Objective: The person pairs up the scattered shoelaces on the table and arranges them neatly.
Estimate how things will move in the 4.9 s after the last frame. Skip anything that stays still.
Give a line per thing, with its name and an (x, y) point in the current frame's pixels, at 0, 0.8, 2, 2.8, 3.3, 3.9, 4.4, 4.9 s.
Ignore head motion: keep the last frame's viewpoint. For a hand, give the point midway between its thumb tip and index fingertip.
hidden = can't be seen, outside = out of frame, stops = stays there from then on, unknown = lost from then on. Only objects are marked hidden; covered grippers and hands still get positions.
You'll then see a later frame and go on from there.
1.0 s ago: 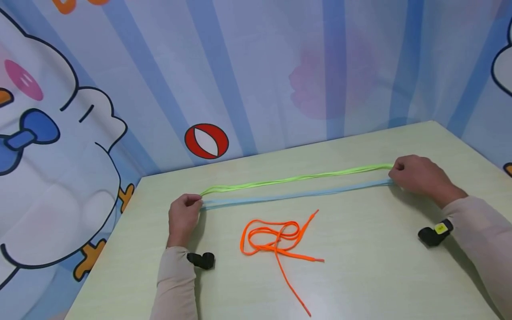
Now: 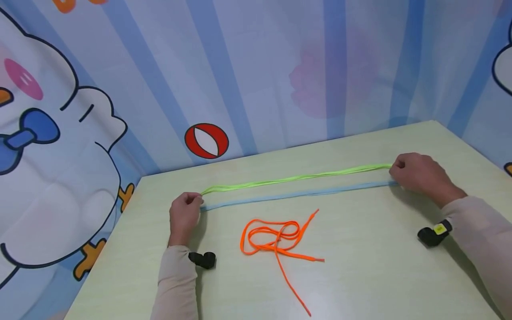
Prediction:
orange shoelace: (268, 236) (268, 236) (268, 236) (282, 241) (287, 243) (291, 242) (310, 236) (319, 233)
left hand: (204, 193) (224, 192) (259, 220) (278, 223) (287, 225) (296, 219) (295, 213) (277, 205)
right hand: (385, 171) (368, 168) (358, 174) (348, 182) (337, 191) (312, 215) (315, 232) (317, 240)

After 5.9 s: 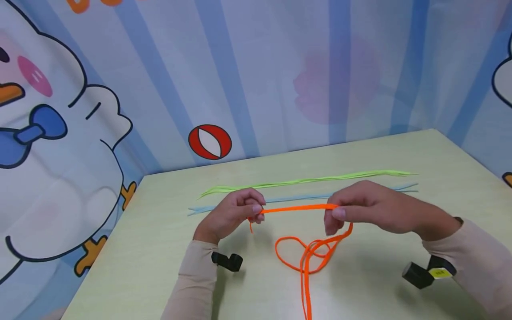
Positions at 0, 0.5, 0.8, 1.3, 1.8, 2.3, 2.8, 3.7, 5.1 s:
orange shoelace: (330, 207) (337, 189) (337, 184) (333, 177) (323, 176) (318, 173) (307, 171) (303, 184) (305, 198)
left hand: (262, 204) (258, 204) (255, 203) (242, 196) (230, 190) (219, 185) (207, 186) (201, 192) (204, 200)
right hand: (328, 217) (336, 198) (342, 191) (346, 183) (348, 181) (357, 173) (361, 166) (365, 170) (372, 188)

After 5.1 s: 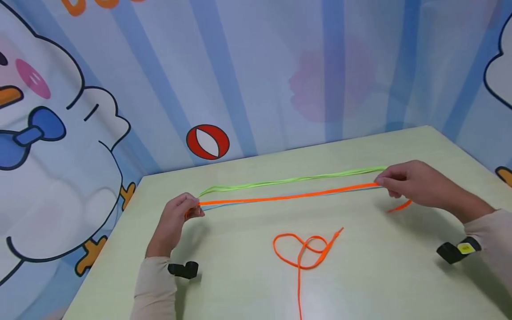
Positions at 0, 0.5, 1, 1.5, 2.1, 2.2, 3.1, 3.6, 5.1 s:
orange shoelace: (302, 196) (303, 201) (302, 211) stops
left hand: (202, 199) (203, 206) (206, 211) (209, 212) (206, 208) (205, 208) (210, 205) (231, 210) (289, 237)
right hand: (368, 184) (373, 185) (378, 189) (381, 193) (383, 189) (385, 187) (389, 182) (376, 185) (325, 232)

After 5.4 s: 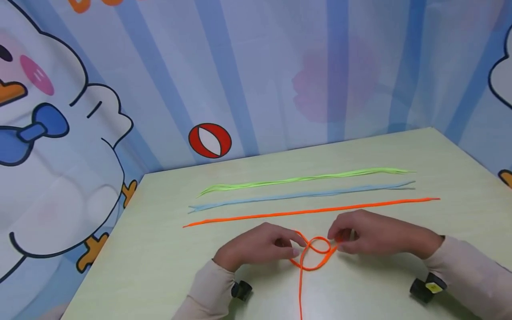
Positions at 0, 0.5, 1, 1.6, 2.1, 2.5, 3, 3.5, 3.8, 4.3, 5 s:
orange shoelace: (305, 251) (307, 252) (307, 249) (305, 251) (293, 244) (282, 246) (285, 251) (291, 240) (293, 231) (294, 219) (294, 214)
left hand: (297, 243) (302, 249) (301, 257) (295, 260) (290, 238) (273, 224) (256, 213) (239, 208) (231, 207) (227, 206) (223, 204)
right hand: (327, 238) (330, 246) (334, 247) (335, 246) (334, 234) (333, 221) (336, 209) (346, 199) (353, 194) (361, 190) (366, 191)

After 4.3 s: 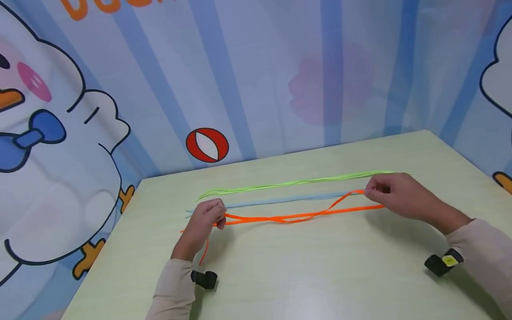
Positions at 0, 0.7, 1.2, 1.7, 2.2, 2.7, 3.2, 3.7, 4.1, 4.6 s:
orange shoelace: (291, 222) (291, 217) (293, 211) (293, 207) (295, 210) (296, 210) (296, 212) stops
left hand: (224, 209) (220, 207) (220, 207) (218, 208) (219, 209) (221, 206) (209, 208) (213, 216) stops
right hand: (357, 192) (362, 193) (369, 195) (370, 199) (370, 203) (370, 205) (372, 203) stops

